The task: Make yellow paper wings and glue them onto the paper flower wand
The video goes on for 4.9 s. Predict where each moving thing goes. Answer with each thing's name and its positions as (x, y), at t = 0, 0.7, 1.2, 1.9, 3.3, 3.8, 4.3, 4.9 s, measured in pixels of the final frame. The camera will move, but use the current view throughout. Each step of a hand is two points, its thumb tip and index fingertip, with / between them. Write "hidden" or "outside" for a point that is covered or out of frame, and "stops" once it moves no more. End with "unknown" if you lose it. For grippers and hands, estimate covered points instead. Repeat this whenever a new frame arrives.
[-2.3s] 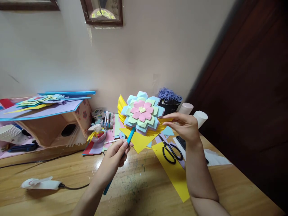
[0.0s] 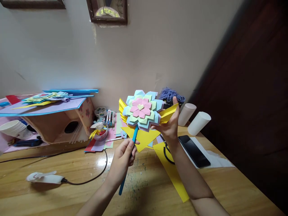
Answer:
right hand: (151, 125)/(171, 99) (156, 125)/(161, 114) (160, 126)/(164, 114) (163, 124)/(171, 118) (165, 121)/(166, 120) (166, 122)/(165, 121) (168, 127)/(164, 123) (165, 125)/(163, 124)

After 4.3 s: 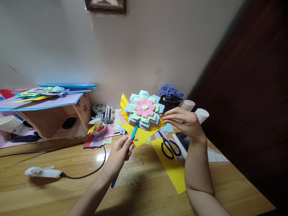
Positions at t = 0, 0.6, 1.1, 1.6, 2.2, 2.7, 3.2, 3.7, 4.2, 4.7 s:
paper flower wand with yellow wings and blue handle: (142, 115) (142, 115) (142, 115) (141, 115) (142, 116) (144, 116) (140, 113) (109, 113) (113, 111) (102, 120)
left hand: (134, 136)/(137, 141) (135, 137)/(136, 143) (135, 137)/(138, 141) (134, 136)/(137, 141) (135, 137)/(138, 141) (136, 138)/(139, 142) (134, 136)/(136, 139) (126, 130)/(129, 132) (103, 127)/(94, 113) (73, 132)/(76, 121)
right hand: (166, 123)/(163, 118) (164, 121)/(161, 120) (162, 120)/(161, 120) (158, 126)/(158, 117) (159, 120)/(159, 121) (165, 122)/(164, 121) (176, 110)/(173, 108) (127, 137)/(124, 139) (124, 134)/(123, 142) (121, 146)/(125, 155)

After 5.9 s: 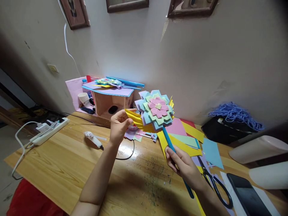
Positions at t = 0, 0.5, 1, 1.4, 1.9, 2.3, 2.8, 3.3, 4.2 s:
left hand: (133, 119)/(134, 110) (143, 129)/(140, 114) (145, 131)/(139, 117) (150, 130)/(142, 116) (148, 125)/(140, 119) (145, 124)/(140, 121) (141, 123)/(138, 121) (140, 122)/(132, 117) (136, 121)/(134, 117)

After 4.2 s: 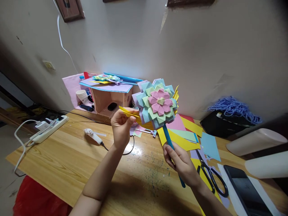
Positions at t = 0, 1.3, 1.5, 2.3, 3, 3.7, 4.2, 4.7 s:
paper flower wand with yellow wings and blue handle: (161, 110) (160, 111) (158, 111) (155, 112) (173, 106) (167, 109) (178, 117) (160, 105)
left hand: (135, 116)/(133, 113) (143, 130)/(139, 113) (150, 136)/(141, 115) (142, 121)/(136, 116) (148, 113)/(153, 116) (165, 127)/(158, 134) (170, 131)/(166, 137) (162, 124)/(164, 130)
right hand: (166, 146)/(166, 156) (165, 147)/(164, 157) (164, 147)/(163, 157) (163, 148)/(163, 159) (168, 133)/(163, 139) (185, 125)/(180, 130) (210, 119)/(206, 118) (154, 147)/(153, 149)

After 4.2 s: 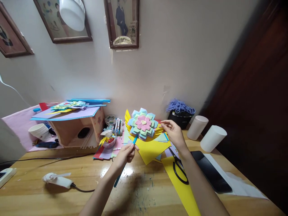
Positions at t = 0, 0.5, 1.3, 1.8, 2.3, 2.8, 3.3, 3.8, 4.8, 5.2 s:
paper flower wand with yellow wings and blue handle: (142, 128) (125, 122) (134, 118) outside outside (66, 137) (68, 140) (73, 139) stops
white hot glue gun: (57, 180) (57, 180) (57, 180) (57, 180) (74, 165) (96, 148) (90, 155) (91, 154) (83, 160) (72, 163)
left hand: (136, 144)/(137, 150) (130, 139)/(134, 144) (132, 173)/(135, 178) (25, 213)/(46, 200) outside (62, 191)/(73, 187) (72, 192)/(81, 192) (74, 192)/(82, 191) stops
right hand: (162, 123)/(162, 122) (127, 165)/(128, 168) (124, 167)/(123, 166) (84, 188)/(89, 175) unknown

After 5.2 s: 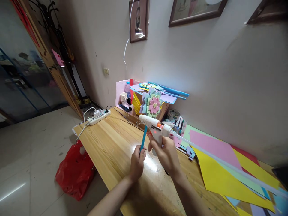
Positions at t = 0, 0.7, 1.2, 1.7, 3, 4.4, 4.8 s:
paper flower wand with yellow wings and blue handle: (152, 110) (151, 107) (150, 108) (148, 107) (145, 109) (151, 111) (155, 112)
white hot glue gun: (156, 129) (157, 126) (159, 126) (157, 126) (161, 130) (163, 132) (163, 132)
right hand: (149, 136)/(152, 148) (148, 134)/(150, 148) (150, 135)/(152, 149) (148, 135)/(150, 148) (154, 135)/(156, 148) (154, 139)/(154, 151) (155, 138)/(156, 153)

